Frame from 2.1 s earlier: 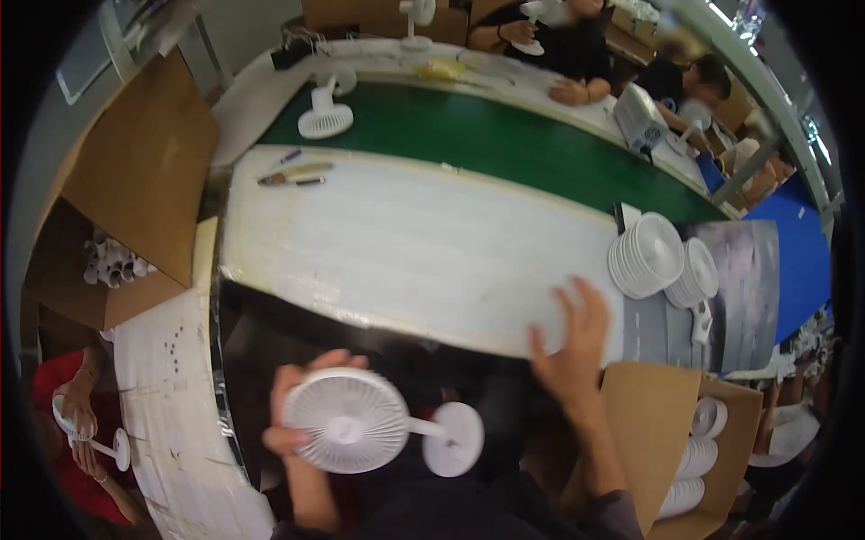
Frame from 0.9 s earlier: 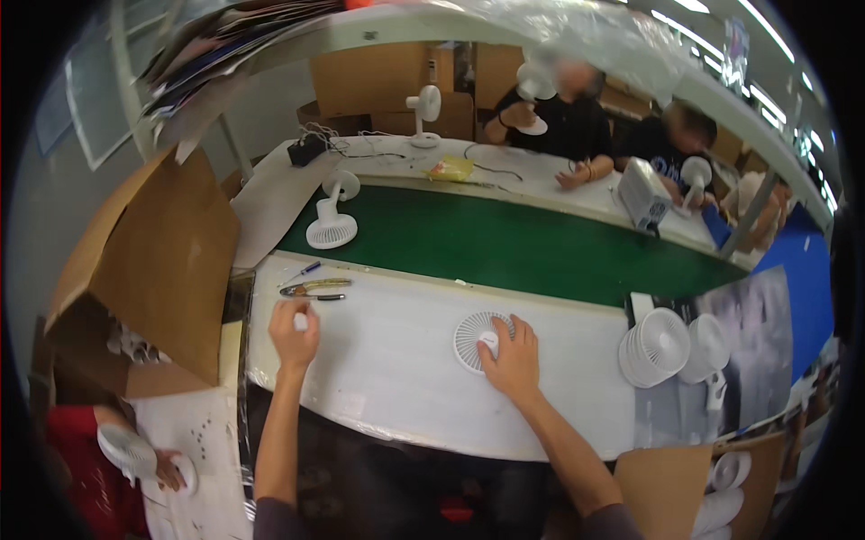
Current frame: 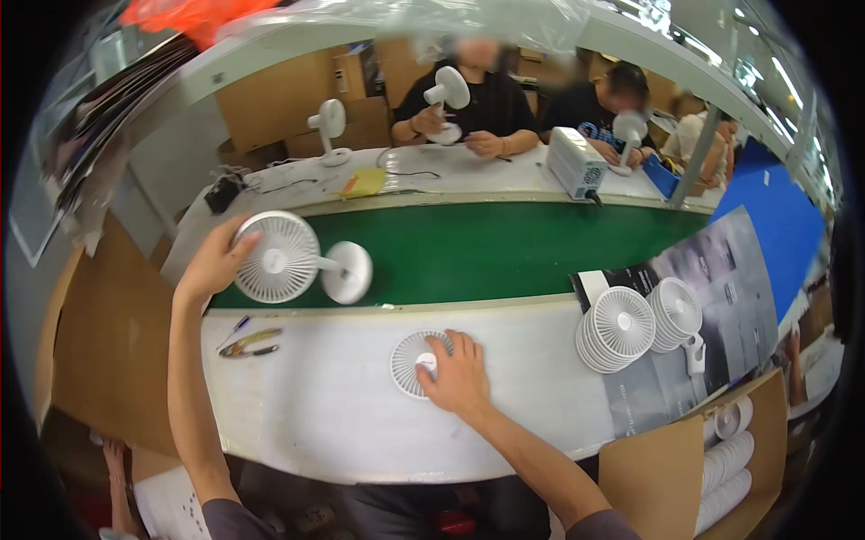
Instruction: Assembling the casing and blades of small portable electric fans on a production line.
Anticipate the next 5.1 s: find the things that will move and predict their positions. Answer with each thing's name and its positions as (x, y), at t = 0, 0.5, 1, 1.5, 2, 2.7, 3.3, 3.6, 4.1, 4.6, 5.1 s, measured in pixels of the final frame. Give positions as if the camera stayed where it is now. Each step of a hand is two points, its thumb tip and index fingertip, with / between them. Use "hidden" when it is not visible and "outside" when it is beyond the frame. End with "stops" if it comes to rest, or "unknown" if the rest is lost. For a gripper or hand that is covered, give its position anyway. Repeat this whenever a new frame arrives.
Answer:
white portable desk fan: (288, 261) (302, 412) (310, 445) outside outside outside outside outside outside outside outside
left hand: (254, 237)/(259, 224) (253, 460)/(257, 430) outside/(259, 516) outside outside outside outside outside outside outside outside
right hand: (423, 366)/(434, 339) (411, 421)/(418, 394) (378, 511)/(376, 489) outside outside outside outside outside outside outside outside

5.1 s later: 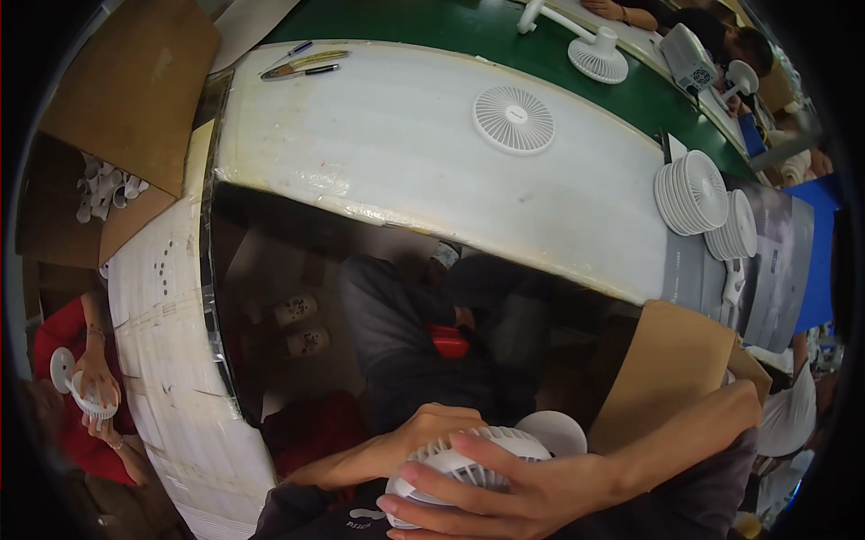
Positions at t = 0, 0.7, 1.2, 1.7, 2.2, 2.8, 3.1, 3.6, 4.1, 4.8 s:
white portable desk fan: (473, 475) (489, 490) (491, 500) (442, 396) (410, 222) (388, 240) (395, 246) (279, 148) (74, 346) hidden
left hand: (462, 466)/(484, 445) (486, 499)/(504, 478) (491, 492)/(507, 468) (501, 384)/(523, 370) (279, 176)/(307, 135) (97, 308)/(235, 127) (152, 326)/(274, 119) unknown
right hand: (453, 515)/(387, 534) (481, 493)/(408, 539) (503, 481)/(448, 507) (561, 535)/(506, 508) (620, 214)/(624, 218) (632, 223)/(639, 231) (635, 227)/(641, 234) (639, 230)/(644, 236) (645, 203)/(651, 206) (663, 182)/(669, 184)

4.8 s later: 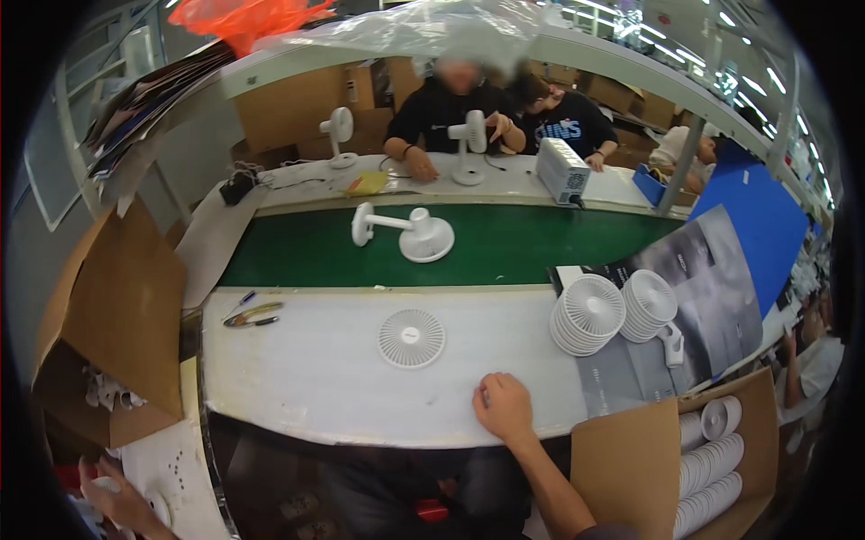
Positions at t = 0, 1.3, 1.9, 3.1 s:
white portable desk fan: (415, 234) (298, 292) (289, 369) (294, 388)
left hand: (108, 459)/(88, 454) (271, 266)/(279, 251) (237, 350)/(245, 348) (244, 358)/(259, 359)
right hand: (485, 389)/(488, 390) (486, 376)/(492, 379) (437, 415)/(443, 419) (454, 424)/(459, 426)

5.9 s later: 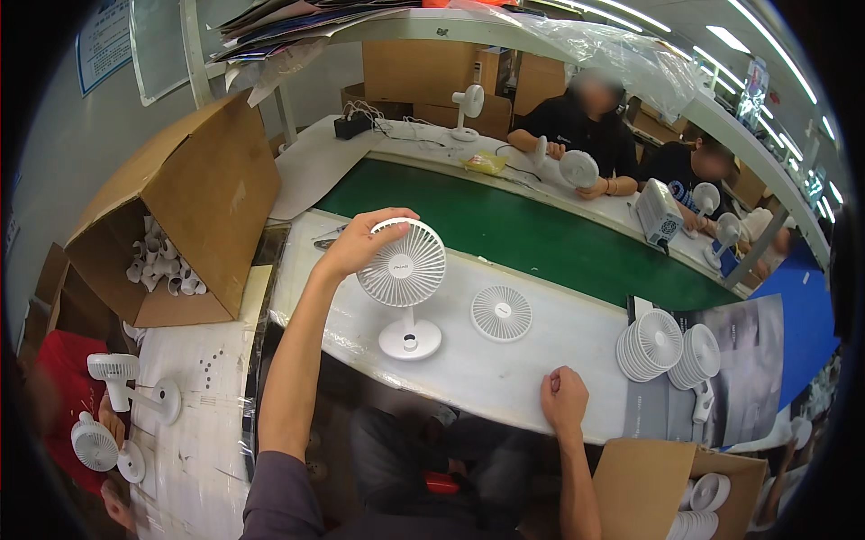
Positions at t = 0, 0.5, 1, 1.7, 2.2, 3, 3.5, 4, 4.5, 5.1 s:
white portable desk fan: hidden (408, 297) (412, 311) (470, 397) (504, 434) (514, 438) (532, 433) (529, 346) (526, 349) (507, 369)

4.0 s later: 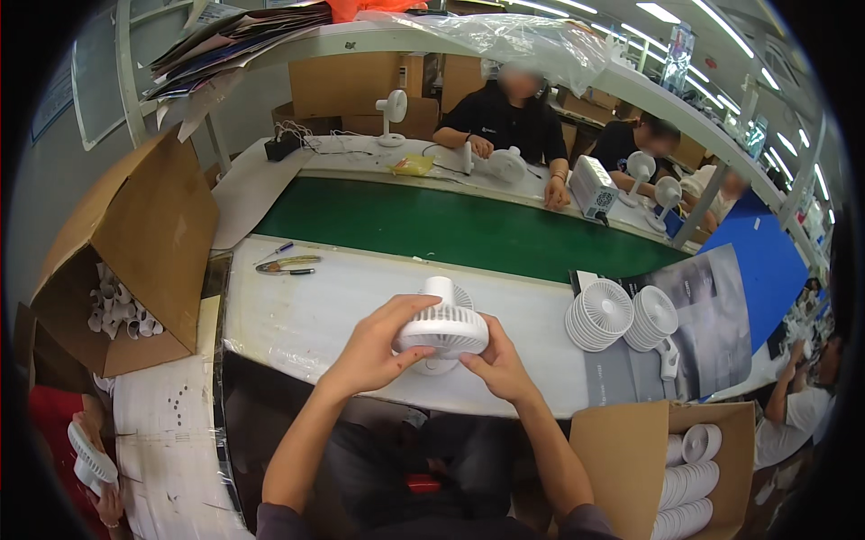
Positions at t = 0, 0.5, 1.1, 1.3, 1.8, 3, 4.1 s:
white portable desk fan: (441, 331) (441, 334) (434, 357) (428, 361) (429, 334) (367, 280) (350, 275)
left hand: (430, 346)/(434, 292) (428, 349)/(434, 299) (427, 381)/(417, 340) (428, 376)/(418, 341) (430, 371)/(419, 337) (379, 309)/(378, 293) (351, 303)/(349, 285)
right hand: (465, 353)/(467, 308) (462, 357)/(466, 316) (458, 381)/(460, 338) (454, 375)/(452, 340) (448, 324)/(448, 310) (496, 332)/(498, 335) (483, 346)/(485, 343)

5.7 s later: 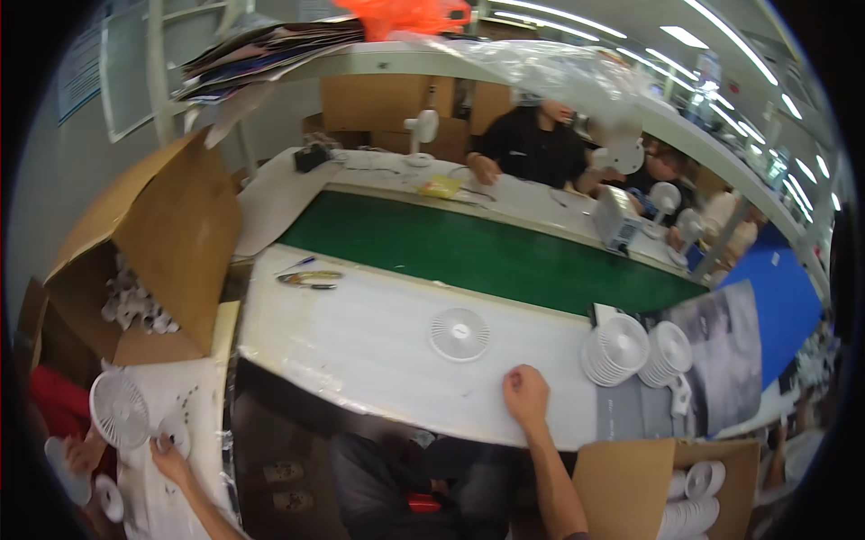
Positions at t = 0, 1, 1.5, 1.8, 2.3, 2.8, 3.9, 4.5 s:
round white fan grille: (459, 335) (459, 335) (472, 326) (477, 324) (483, 333) (491, 335) (482, 337) (481, 340)
left hand: (161, 436)/(155, 436) (381, 387)/(369, 366) (515, 348)/(517, 324) (528, 361)/(531, 337) (561, 378)/(564, 355) (577, 367)/(573, 343) (559, 355)/(557, 335) (550, 350)/(547, 332)
right hand: (511, 379)/(514, 379) (540, 356)/(543, 355) (557, 352)/(561, 351) (572, 368)/(577, 367) (749, 409)/(751, 408) (723, 454)/(738, 444) (708, 453)/(722, 436) (708, 450)/(721, 438)

